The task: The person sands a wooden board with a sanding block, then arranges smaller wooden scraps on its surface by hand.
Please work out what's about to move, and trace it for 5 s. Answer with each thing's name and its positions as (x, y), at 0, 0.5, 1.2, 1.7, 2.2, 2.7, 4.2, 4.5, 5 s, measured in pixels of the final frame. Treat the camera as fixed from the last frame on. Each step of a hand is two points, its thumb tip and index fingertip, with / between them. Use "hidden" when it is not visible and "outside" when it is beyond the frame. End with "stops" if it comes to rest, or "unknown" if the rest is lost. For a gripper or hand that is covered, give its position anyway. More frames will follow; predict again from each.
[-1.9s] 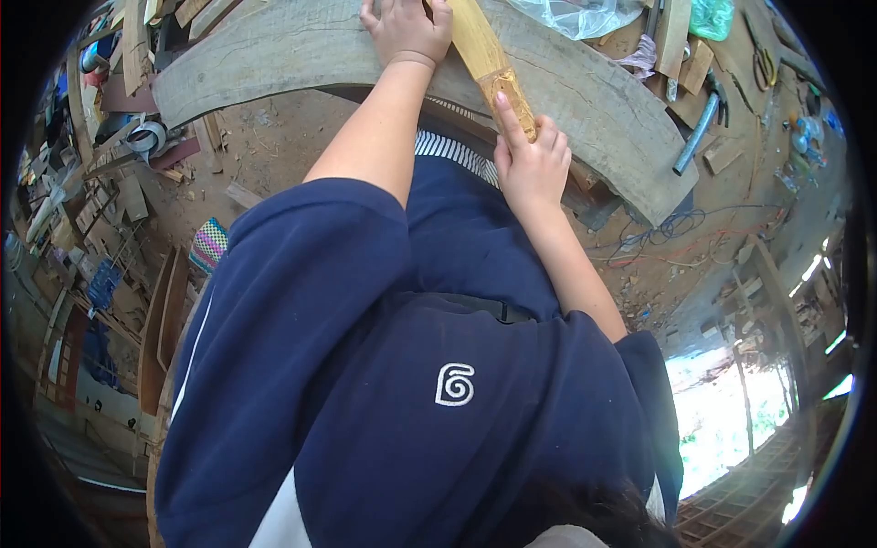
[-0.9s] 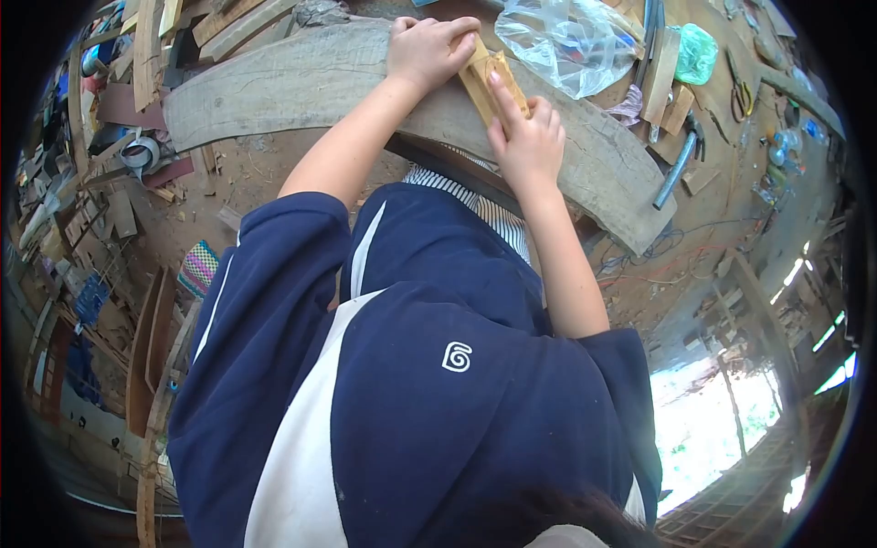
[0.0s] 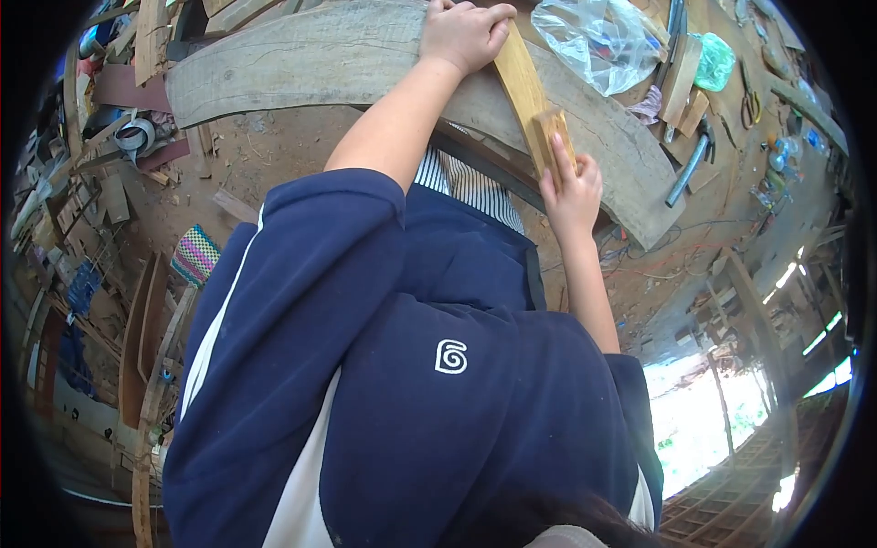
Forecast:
small wooden sanding block: (554, 142) (542, 110) (547, 129) (526, 73) (554, 167) (539, 107) (533, 92) (559, 156) (546, 111)
right hand: (548, 173)/(552, 134) (538, 136)/(534, 101) (541, 158)/(539, 123) (524, 101)/(521, 58) (544, 193)/(553, 160) (526, 140)/(537, 101) (521, 121)/(526, 87) (548, 183)/(558, 155) (534, 143)/(542, 110)

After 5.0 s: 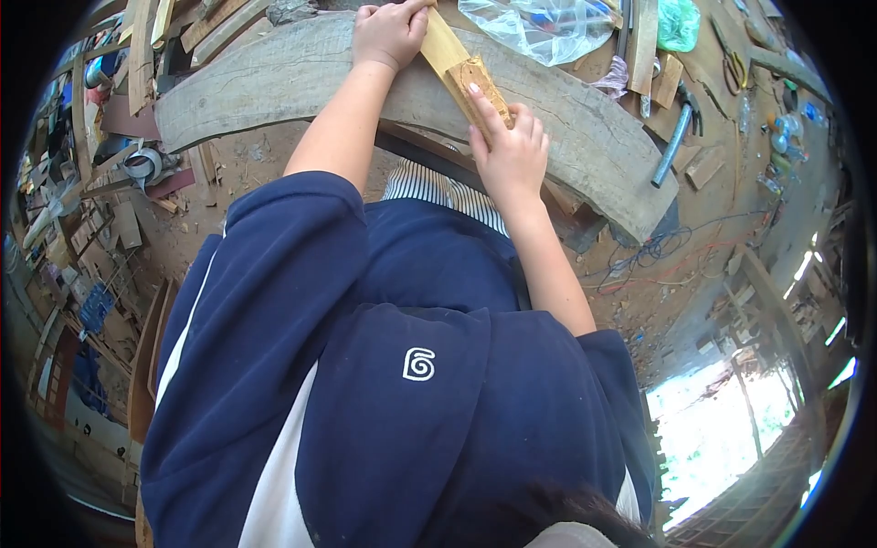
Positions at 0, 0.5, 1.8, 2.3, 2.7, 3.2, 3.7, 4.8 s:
small wooden sanding block: (480, 92) (495, 124) (515, 156) (472, 80) (496, 123) (489, 110) (452, 57) (483, 98)
right hand: (476, 129)/(472, 90) (493, 156)/(487, 122) (510, 182)/(509, 150) (471, 113)/(466, 77) (497, 155)/(492, 122) (490, 144)/(485, 109) (459, 90)/(447, 54) (489, 130)/(478, 98)

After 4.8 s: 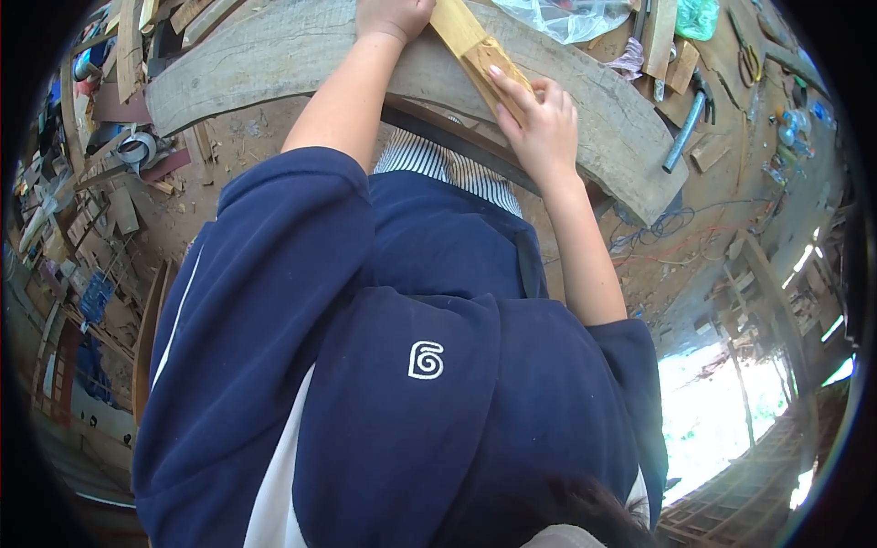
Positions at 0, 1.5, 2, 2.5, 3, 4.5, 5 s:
small wooden sanding block: (496, 74) (470, 30) (517, 119) (511, 94) (473, 32) (472, 27) (509, 97)
right hand: (502, 108)/(492, 74) (476, 58)/(467, 21) (514, 150)/(511, 116) (507, 129)/(506, 92) (478, 66)/(472, 29) (476, 63)/(467, 24) (508, 132)/(505, 96)

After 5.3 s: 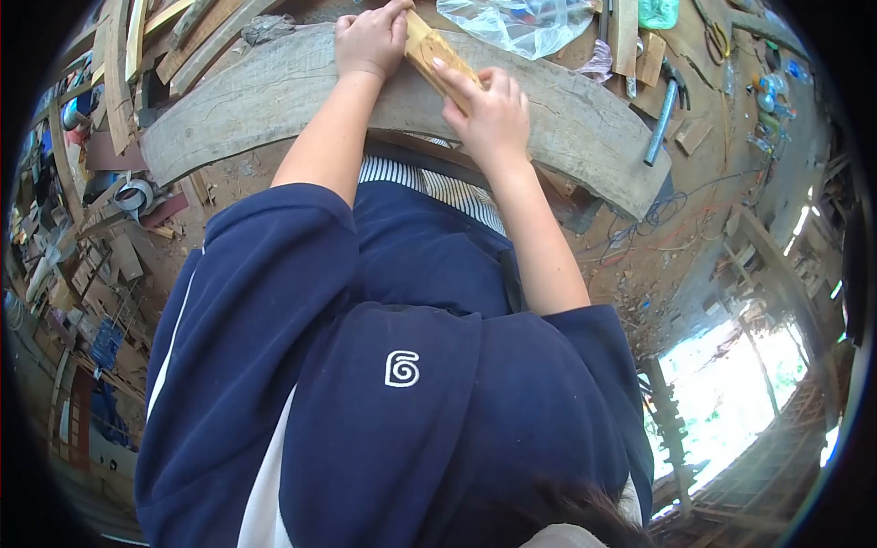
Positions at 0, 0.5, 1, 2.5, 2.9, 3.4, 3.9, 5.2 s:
small wooden sanding block: (441, 66) (471, 97) (506, 138) (499, 138) (443, 57) (487, 114) (493, 127) (442, 51)
right hand: (451, 102)/(436, 67) (476, 129)/(465, 93) (503, 167)/(499, 133) (499, 171)/(494, 135) (449, 97)/(436, 56) (487, 146)/(483, 109) (492, 158)/(487, 122) (449, 90)/(435, 52)

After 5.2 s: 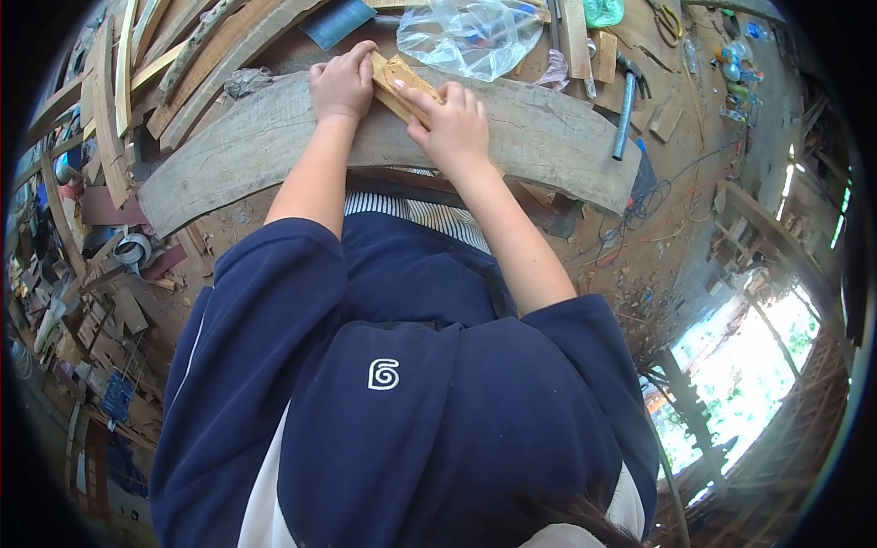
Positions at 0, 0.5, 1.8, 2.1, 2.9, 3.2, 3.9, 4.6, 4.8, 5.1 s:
small wooden sanding block: (406, 88) (452, 135) (475, 159) (404, 83) (406, 98) (468, 153) (475, 159) (452, 139) (476, 163) (418, 104)
right hand: (418, 122)/(400, 90) (457, 164)/(444, 132) (477, 184)/(467, 152) (417, 116)/(402, 81) (422, 133)/(404, 98) (474, 180)/(460, 148) (482, 186)/(470, 155) (463, 170)/(449, 135) (480, 192)/(470, 159) (435, 138)/(419, 101)

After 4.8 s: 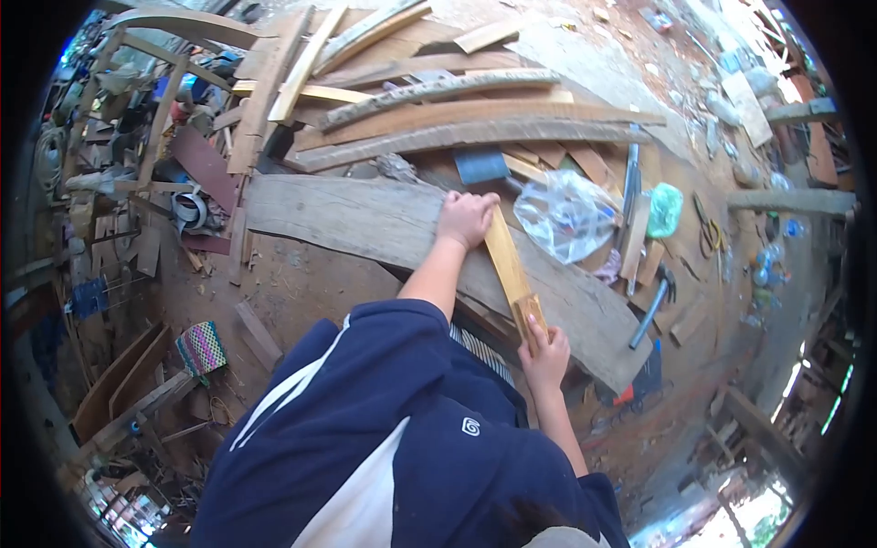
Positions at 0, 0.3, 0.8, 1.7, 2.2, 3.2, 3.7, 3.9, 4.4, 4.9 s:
small wooden sanding block: (530, 319) (512, 260) (525, 301) (511, 266) (527, 311) (517, 265) (515, 280) stops
left hand: (490, 209)/(494, 200) (492, 208)/(494, 200) (491, 209)/(495, 202) (492, 207)/(495, 201) (491, 208)/(495, 202) (491, 204)/(489, 204) (486, 216)/(485, 204) (460, 247)/(460, 230) (459, 219)/(440, 251) (457, 214)/(440, 250)
right hand: (524, 342)/(529, 315) (512, 290)/(515, 258) (520, 326)/(524, 295) (509, 296)/(512, 263) (523, 336)/(526, 307) (511, 295)/(518, 263) (511, 309)/(516, 278) stops

